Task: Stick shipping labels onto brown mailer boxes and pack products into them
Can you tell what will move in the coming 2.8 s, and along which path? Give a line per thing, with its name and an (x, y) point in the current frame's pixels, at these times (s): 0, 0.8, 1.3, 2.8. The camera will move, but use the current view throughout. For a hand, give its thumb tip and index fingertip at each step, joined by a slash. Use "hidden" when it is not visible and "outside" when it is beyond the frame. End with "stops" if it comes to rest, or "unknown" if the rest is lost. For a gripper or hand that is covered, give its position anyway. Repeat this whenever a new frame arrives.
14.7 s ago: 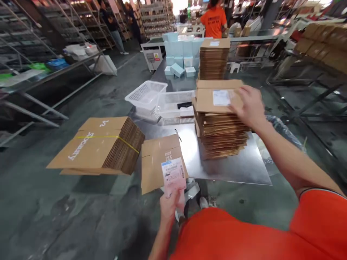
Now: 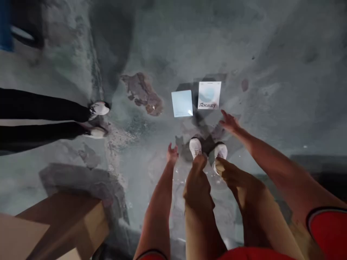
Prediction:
light blue product box: (182, 103) (167, 48) hidden hidden
light blue product box: (209, 95) outside hidden hidden
right hand: (220, 121)/(223, 111) outside/(333, 38) unknown

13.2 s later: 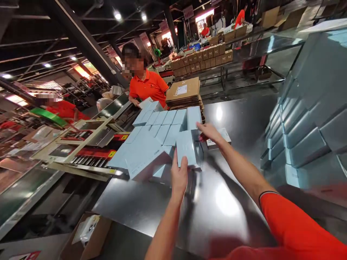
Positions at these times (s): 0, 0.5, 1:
light blue product box: (187, 148) (188, 139) (185, 138)
light blue product box: (220, 137) (214, 138) (220, 148)
left hand: (183, 162)/(177, 153) (186, 152)/(181, 148) (193, 161)/(186, 148)
right hand: (200, 125)/(201, 131) (216, 136)/(221, 130) (226, 156)/(228, 147)

